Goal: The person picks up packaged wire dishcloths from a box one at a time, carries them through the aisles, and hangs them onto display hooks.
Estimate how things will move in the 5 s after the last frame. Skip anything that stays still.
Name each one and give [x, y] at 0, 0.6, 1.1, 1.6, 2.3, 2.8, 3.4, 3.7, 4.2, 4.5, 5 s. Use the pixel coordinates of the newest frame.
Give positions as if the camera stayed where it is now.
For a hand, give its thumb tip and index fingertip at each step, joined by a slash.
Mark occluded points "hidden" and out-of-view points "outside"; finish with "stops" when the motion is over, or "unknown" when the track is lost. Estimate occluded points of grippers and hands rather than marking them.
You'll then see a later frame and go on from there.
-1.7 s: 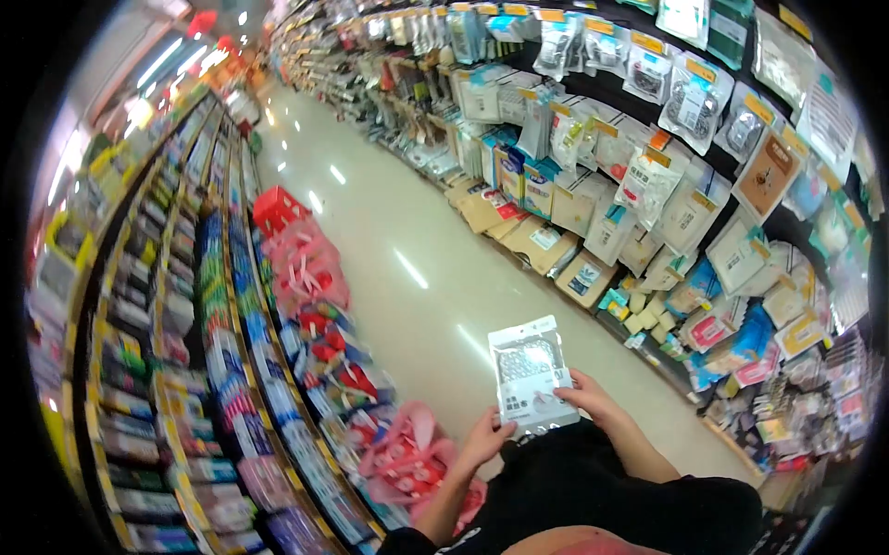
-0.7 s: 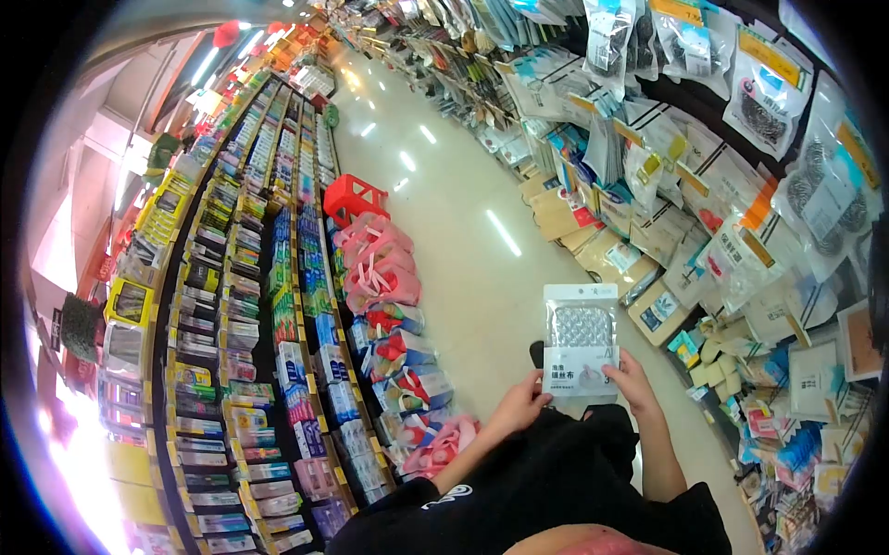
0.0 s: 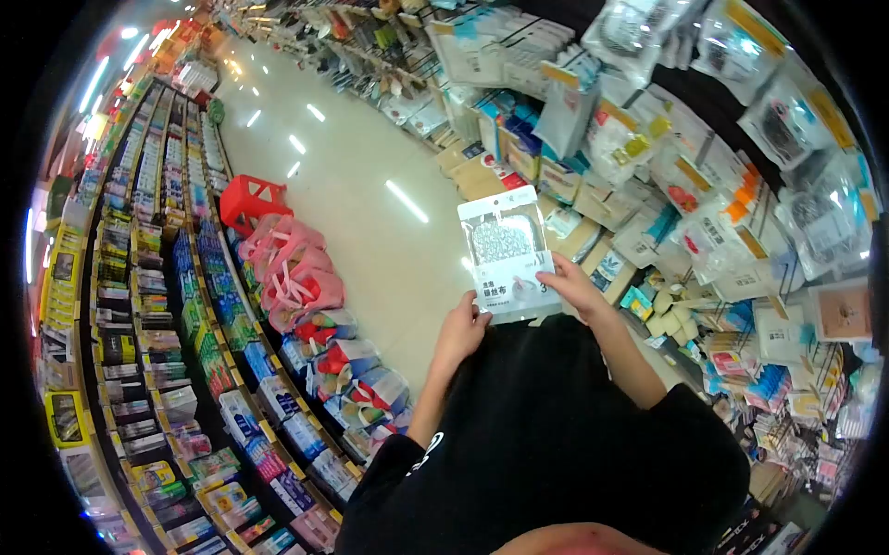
packaged silver wire dishcloth: [508, 255] [467, 193] [489, 101] [495, 89] [499, 86] [518, 76] stops
left hand: [488, 316]/[478, 296] [443, 247]/[441, 233] [453, 138]/[453, 125] [455, 121]/[457, 109] [460, 111]/[464, 105] [476, 116]/[471, 106] [413, 226]/[416, 232] [432, 204]/[436, 208] [417, 237]/[421, 243] [406, 230]/[410, 235] [410, 257]/[414, 261]
right hand: [540, 275]/[535, 258] [493, 203]/[489, 200] [508, 119]/[509, 117] [508, 106]/[509, 107] [510, 105]/[512, 104] [519, 111]/[522, 119] [536, 187]/[534, 191] [525, 194]/[523, 198] [526, 218]/[520, 222] [506, 248]/[514, 256] [506, 252]/[504, 257]

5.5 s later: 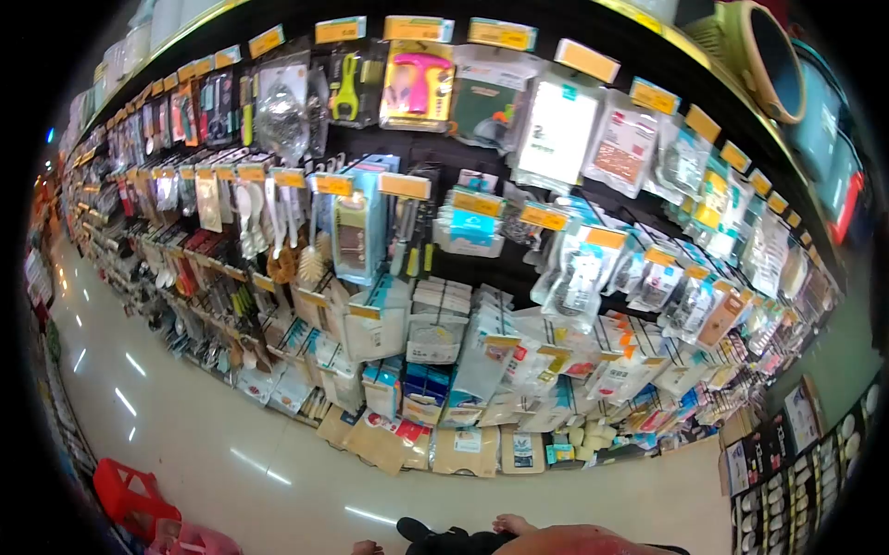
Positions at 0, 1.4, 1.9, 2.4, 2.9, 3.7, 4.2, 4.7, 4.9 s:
left hand: [375, 539]/[380, 541] [532, 534]/[530, 536] [577, 507]/[575, 510] [589, 522]/[584, 526] [649, 510]/[646, 513] [661, 472]/[662, 473] [656, 473]/[654, 475] [696, 460]/[695, 459] [718, 461]/[717, 461]
right hand: [496, 516]/[493, 518] outside outside outside outside [677, 550]/[674, 549] [684, 533]/[681, 535] [696, 532]/[693, 532] [706, 533]/[704, 530]

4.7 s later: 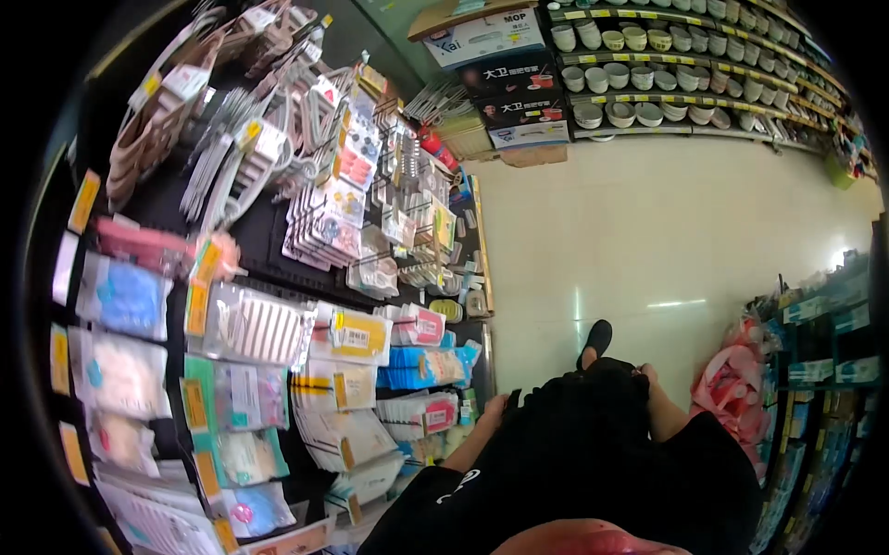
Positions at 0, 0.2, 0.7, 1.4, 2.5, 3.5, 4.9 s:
left hand: [510, 396]/[508, 401] [524, 348]/[525, 353] [513, 329]/[513, 334] [526, 271]/[525, 270] [483, 218]/[486, 219] [503, 90]/[504, 90] [471, 9]/[475, 4]
right hand: [636, 366]/[633, 369] [646, 344]/[640, 345] [650, 324]/[653, 325] [648, 316]/[648, 320] [600, 211]/[606, 213] [575, 112]/[572, 118] [484, 12]/[485, 19]

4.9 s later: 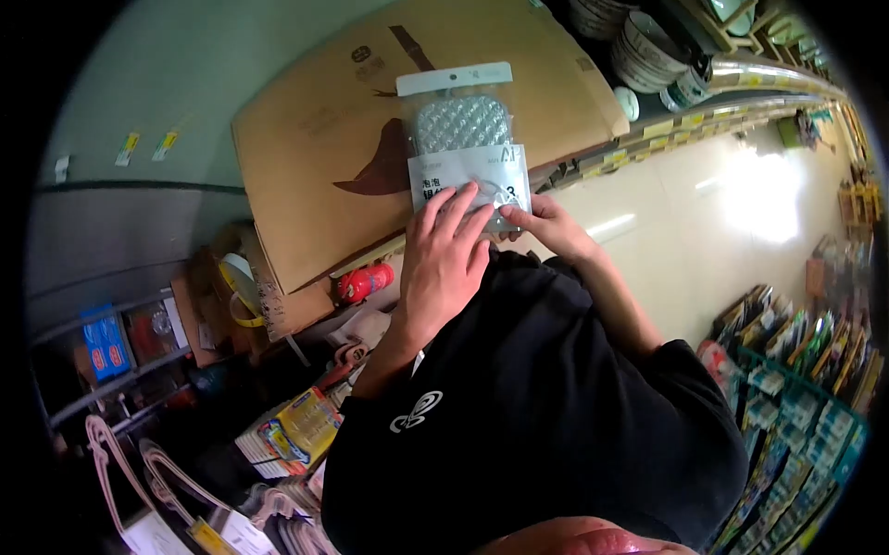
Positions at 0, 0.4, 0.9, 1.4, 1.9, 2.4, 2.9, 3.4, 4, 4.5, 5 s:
packaged silver wire dishcloth: [464, 147] [497, 162] [518, 171] [510, 174] [504, 204] [532, 210] [626, 175] [674, 173] [687, 231] [682, 377] [712, 411]
left hand: [482, 242]/[489, 208] [450, 175]/[436, 143] [482, 156]/[479, 155] [493, 158]/[497, 156] [503, 171]/[508, 178] [538, 181]/[536, 184] [635, 146]/[631, 144] [678, 146]/[675, 154] [692, 210]/[682, 214] [696, 364]/[685, 358] [727, 402]/[717, 399]
right hand: [507, 211]/[498, 212] [526, 237]/[521, 242] [515, 241]/[524, 234] [545, 194]/[536, 186] [529, 223]/[518, 222] [542, 229]/[534, 225] [627, 180]/[626, 180] [671, 174]/[666, 178] [706, 238]/[699, 241] [681, 392]/[678, 388] [711, 424]/[707, 421]

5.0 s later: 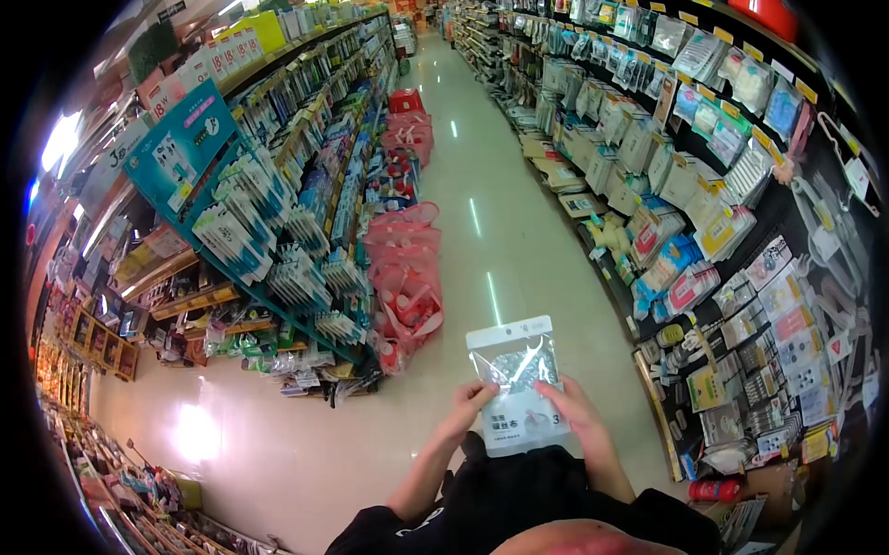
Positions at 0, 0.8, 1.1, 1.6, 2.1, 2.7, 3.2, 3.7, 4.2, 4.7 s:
packaged silver wire dishcloth: [518, 386] [484, 330] [480, 298] [542, 236] [601, 223] [513, 168] [456, 154] [476, 141] [523, 117] [545, 111]
left hand: [494, 388]/[500, 390] [455, 329]/[462, 335] [451, 304]/[459, 309] [511, 244]/[516, 252] [573, 220]/[575, 227] [487, 177]/[492, 181] [435, 164]/[440, 168] [455, 147]/[460, 151] [500, 117]/[506, 125] [525, 107]/[532, 117]
right hand: [540, 386]/[532, 381] [507, 338]/[503, 337] [505, 300]/[498, 301] [566, 240]/[558, 243] [618, 232]/[610, 232] [532, 171]/[527, 173] [476, 154]/[471, 158] [499, 146]/[494, 150] [546, 125]/[538, 129] [570, 115]/[554, 125]

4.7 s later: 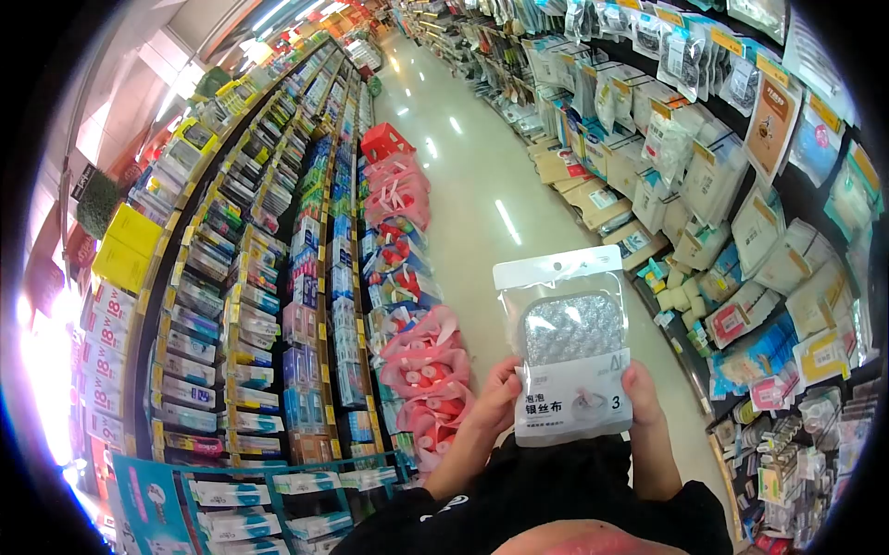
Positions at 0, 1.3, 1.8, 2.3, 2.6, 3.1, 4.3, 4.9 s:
packaged silver wire dishcloth: [568, 345] [386, 291] [431, 251] [499, 184] [526, 164] [494, 160] [396, 150] [446, 106]
left hand: [514, 377]/[539, 360] [351, 325]/[376, 307] [387, 278]/[410, 269] [446, 206]/[477, 200] [467, 183]/[505, 179] [447, 186]/[485, 182] [374, 177]/[397, 163] [429, 118]/[441, 115]

